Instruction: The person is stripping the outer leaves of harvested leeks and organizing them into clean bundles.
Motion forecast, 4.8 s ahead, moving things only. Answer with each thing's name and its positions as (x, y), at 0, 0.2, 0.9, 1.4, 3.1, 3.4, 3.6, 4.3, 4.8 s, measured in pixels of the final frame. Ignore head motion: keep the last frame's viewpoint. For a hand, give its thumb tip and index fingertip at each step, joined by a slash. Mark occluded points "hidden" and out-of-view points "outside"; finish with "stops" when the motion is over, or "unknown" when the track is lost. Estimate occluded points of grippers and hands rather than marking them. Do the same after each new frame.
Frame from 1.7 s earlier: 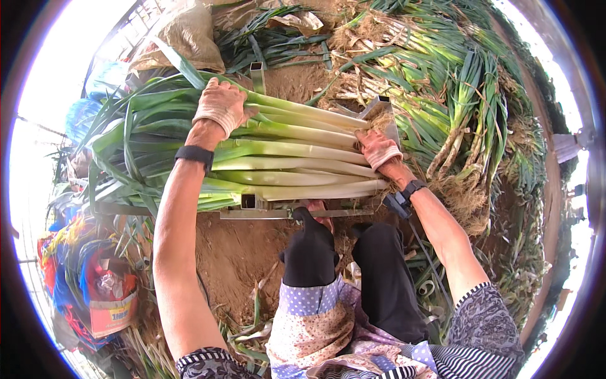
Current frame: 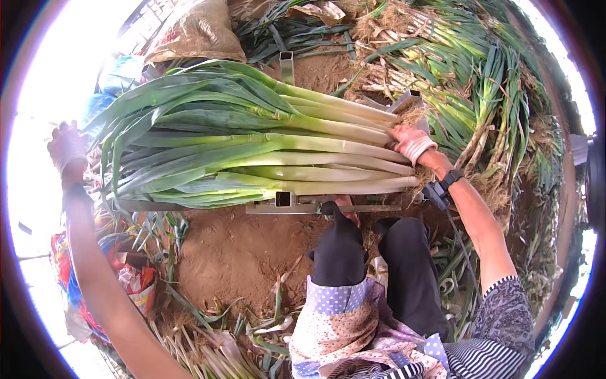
long leek with roots and green leaves: hidden hidden hidden hidden hidden (535, 167) (535, 167) (510, 149) (515, 143)
left hand: (77, 143)/(74, 129) (103, 108)/(94, 86) (186, 118)/(174, 98) (211, 181)/(221, 172) (467, 197)/(466, 200) (516, 186)/(514, 202) (488, 189)/(486, 208) (445, 156)/(443, 160) (448, 158)/(448, 167)
right hand: (391, 148)/(386, 133) (386, 146)/(381, 132) (375, 138)/(371, 126) (438, 125)/(437, 105) (458, 296)/(461, 286) (458, 292)/(460, 289) (469, 269)/(465, 266) (454, 158)/(454, 155) (463, 147)/(457, 152)

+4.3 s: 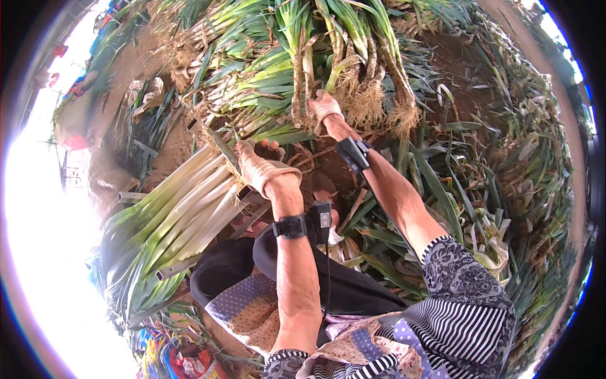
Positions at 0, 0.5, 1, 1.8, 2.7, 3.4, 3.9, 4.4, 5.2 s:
long leek with roots and green leaves: (306, 49) (304, 37) (406, 124) (458, 176) (407, 168) (292, 146) (297, 200) (321, 230) (314, 159)
left hand: (235, 144)/(247, 142) (246, 138)/(259, 141) (327, 118)/(335, 127) (421, 207)/(413, 214) (354, 109)/(362, 100) (213, 119)/(229, 111) (224, 116)/(238, 116) (250, 101)/(260, 107) (216, 125)/(250, 111)
right hand: (305, 103)/(311, 96) (307, 84)/(307, 94) (425, 190)/(413, 190) (447, 247)/(448, 230) (388, 142)/(388, 129) (461, 244)/(475, 229) (394, 224)/(404, 199) (408, 255)/(420, 250) (429, 223)/(426, 206)

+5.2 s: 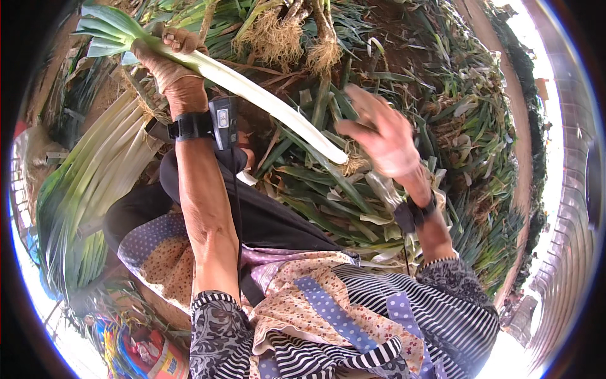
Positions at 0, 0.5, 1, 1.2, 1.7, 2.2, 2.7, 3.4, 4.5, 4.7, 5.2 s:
long leek with roots and green leaves: (216, 72) (213, 71) (226, 70) (227, 60) (225, 54) (226, 53) (222, 54) (220, 67) (215, 66) (207, 72) (219, 65)
left hand: (127, 45)/(160, 30) (128, 43)/(159, 33) (141, 36)/(162, 35) (162, 28)/(173, 35) (159, 25)/(183, 25) (175, 19)/(190, 26) (171, 19)/(187, 26) (157, 22)/(165, 29) (113, 59)/(170, 33) (105, 68)/(163, 42) (119, 47)/(170, 33)
right hand: (346, 137)/(340, 116) (349, 154)/(344, 145) (388, 168)/(403, 148) (350, 146)/(378, 103) (342, 137)/(344, 130) (304, 106)/(314, 63) (299, 108)/(300, 70) (365, 139)/(360, 107) (316, 107)/(316, 102) (322, 115)/(321, 103) (354, 167)/(357, 160)

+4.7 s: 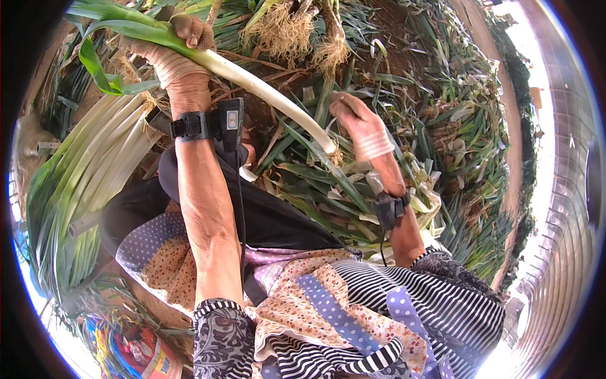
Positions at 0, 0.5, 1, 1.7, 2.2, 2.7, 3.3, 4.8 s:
long leek with roots and green leaves: (220, 65) (231, 59) (248, 40) (267, 49) (234, 44) (220, 53) (221, 57) (237, 51)
left hand: (109, 54)/(174, 30) (125, 32)/(181, 20) (218, 5)/(228, 11) (228, 11)/(251, 4) (190, 6)/(212, 8) (148, 22)/(195, 18) (138, 30)/(196, 21) (181, 3)/outside
right hand: (330, 117)/(329, 105) (354, 168)/(356, 161) (302, 73)/(321, 41) (319, 72)/(316, 48) (392, 130)/(392, 123) (368, 121)/(382, 106) (344, 126)/(344, 121) (314, 147)/(321, 129)

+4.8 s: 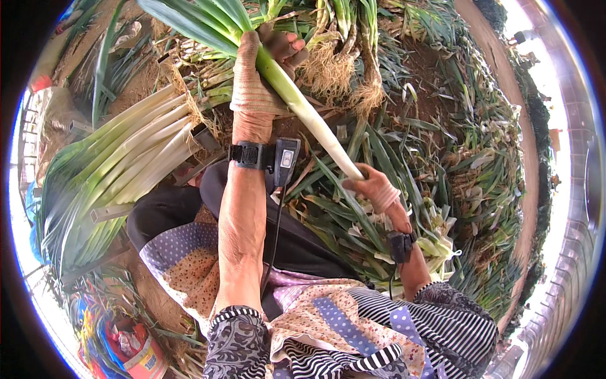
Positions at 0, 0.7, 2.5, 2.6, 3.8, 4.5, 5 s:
long leek with roots and green leaves: (286, 90) (293, 81) (284, 104) (283, 104) (274, 92) (271, 87) (272, 88)
left hand: (243, 36)/(271, 29) (275, 43)/(280, 43) (245, 43)/(264, 45) (245, 42)/(264, 45) (217, 45)/(231, 54) (236, 43)/(234, 50) (236, 44)/(230, 50)
right hand: (342, 186)/(350, 170) (308, 106)/(317, 99) (317, 140)/(314, 103) (320, 140)/(319, 103) (309, 127)/(315, 89) (300, 125)/(299, 103) (296, 142)/(297, 132)

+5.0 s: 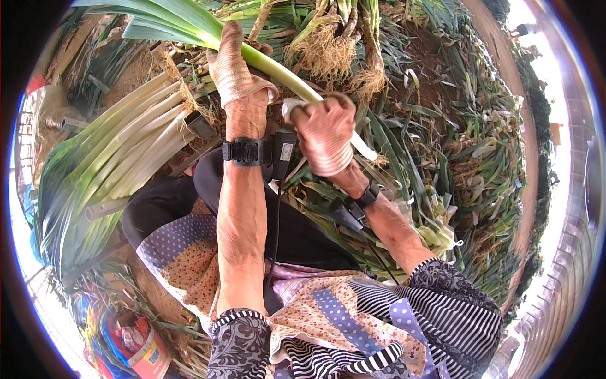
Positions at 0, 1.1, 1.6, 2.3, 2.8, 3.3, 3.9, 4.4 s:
long leek with roots and green leaves: (272, 69) (269, 89) (275, 100) (248, 99) (249, 104) (242, 106) (253, 107) (246, 96)
left hand: (232, 24)/(226, 31) (217, 29)/(223, 37) (221, 34)/(220, 52) (156, 46)/(192, 35) (136, 51)/(194, 34) (151, 49)/(185, 43) (207, 61)/(228, 72) (154, 60)/(190, 48)
right hand: (298, 127)/(298, 116) (353, 198)/(354, 193) (358, 209)/(364, 204) (370, 178)/(381, 157) (354, 184)/(361, 160) (352, 190)/(363, 174) (366, 182)/(367, 176) (375, 184)/(383, 168)

